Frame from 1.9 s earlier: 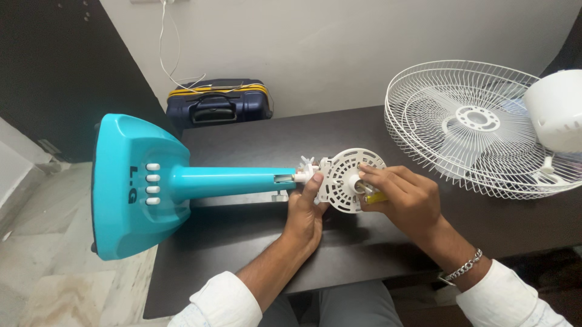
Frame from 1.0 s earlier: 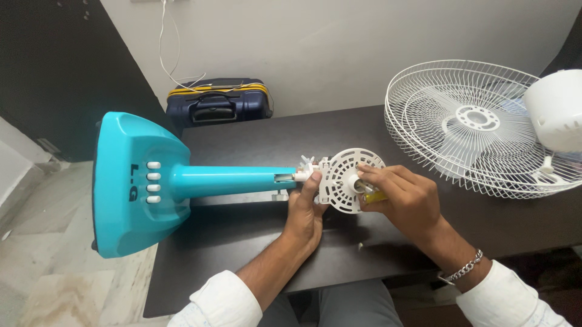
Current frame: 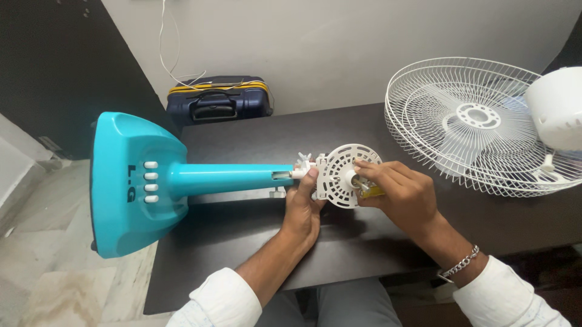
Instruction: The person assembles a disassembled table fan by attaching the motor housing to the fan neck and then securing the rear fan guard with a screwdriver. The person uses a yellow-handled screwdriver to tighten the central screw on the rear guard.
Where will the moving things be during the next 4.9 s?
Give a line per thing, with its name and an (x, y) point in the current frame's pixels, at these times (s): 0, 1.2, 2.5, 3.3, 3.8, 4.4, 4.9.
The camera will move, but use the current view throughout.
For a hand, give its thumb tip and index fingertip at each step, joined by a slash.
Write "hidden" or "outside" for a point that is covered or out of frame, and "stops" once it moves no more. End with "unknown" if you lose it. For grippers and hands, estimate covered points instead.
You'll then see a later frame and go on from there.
left hand: (314, 170)/(319, 160) (314, 171)/(321, 162) (328, 176)/(319, 161) (325, 173)/(327, 167) stops

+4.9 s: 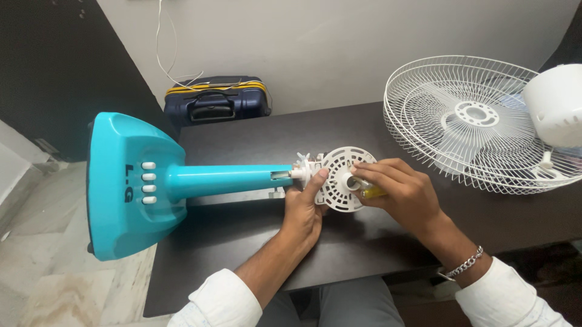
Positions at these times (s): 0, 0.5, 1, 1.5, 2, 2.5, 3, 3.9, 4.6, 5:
yellow-handled screwdriver: (374, 192) (378, 188) (374, 167) (361, 167) (398, 158) (447, 168) (421, 179) (359, 189) (399, 176) (394, 191)
right hand: (355, 192)/(354, 170) (366, 196)/(358, 167) (363, 173)/(351, 157) (360, 174)/(355, 156) (388, 164)/(386, 150) (438, 186)/(439, 172) (415, 189)/(417, 170) (339, 192)/(341, 172) (392, 178)/(396, 156) (391, 195)/(393, 175)

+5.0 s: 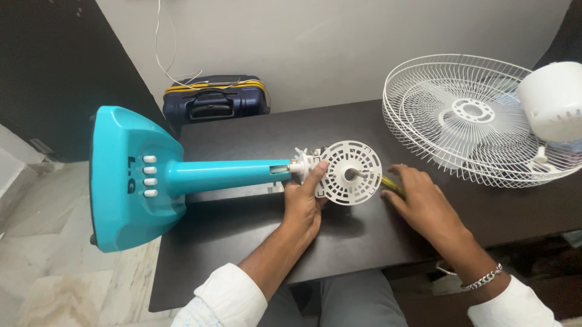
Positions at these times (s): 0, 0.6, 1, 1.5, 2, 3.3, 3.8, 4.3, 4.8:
right hand: (390, 190)/(392, 170) (335, 187)/(341, 173) (337, 186)/(338, 163) (335, 181)/(343, 174) (336, 181)/(341, 174) (342, 185)/(342, 176) (338, 181)/(337, 172) (342, 198)/(339, 178) (355, 192)/(357, 164)

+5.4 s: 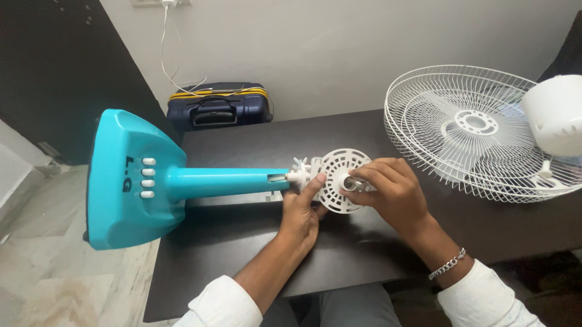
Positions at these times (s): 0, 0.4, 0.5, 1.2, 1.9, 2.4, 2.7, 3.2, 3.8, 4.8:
turquoise table fan stand with motor: (176, 183) (176, 183) (176, 184) (176, 184) (175, 186) (172, 187) (175, 191) (180, 194) (177, 196) (175, 195)
left hand: (322, 176)/(323, 169) (320, 176)/(315, 165) (321, 176)/(313, 165) (322, 176)/(319, 168) (324, 178)/(322, 169) (319, 175)/(317, 170) (302, 172)/(314, 171) (326, 190)/(324, 194) (337, 211)/(330, 149) (320, 204)/(312, 154)
right hand: (346, 189)/(353, 173) (343, 189)/(351, 174) (344, 190)/(352, 175) (344, 189)/(353, 173) (344, 188)/(353, 172) (343, 190)/(352, 174) (343, 189)/(353, 169) (347, 181)/(353, 160) (348, 184)/(353, 163) (350, 190)/(355, 169)

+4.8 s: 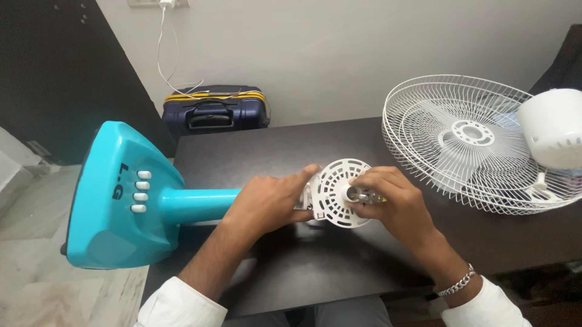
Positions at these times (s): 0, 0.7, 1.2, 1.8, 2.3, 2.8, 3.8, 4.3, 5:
left hand: (317, 217)/(310, 165) (324, 227)/(312, 173) stops
right hand: (349, 203)/(354, 182) (350, 208)/(354, 186) (349, 211)/(355, 189) (350, 212)/(360, 195) (350, 212)/(361, 195) (350, 213)/(362, 196) (360, 216)/(365, 192) (370, 193)/(367, 179) (361, 195)/(362, 185)

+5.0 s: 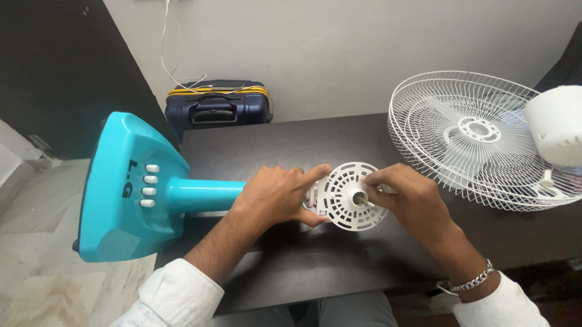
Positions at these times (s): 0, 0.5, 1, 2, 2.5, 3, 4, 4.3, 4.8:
right hand: (367, 190)/(369, 180) (364, 193)/(364, 179) (361, 193)/(364, 184) (360, 192)/(366, 183) (362, 195)/(364, 185) (362, 191)/(363, 181) (360, 187)/(361, 176) (361, 188)/(358, 177) (362, 192)/(356, 180)

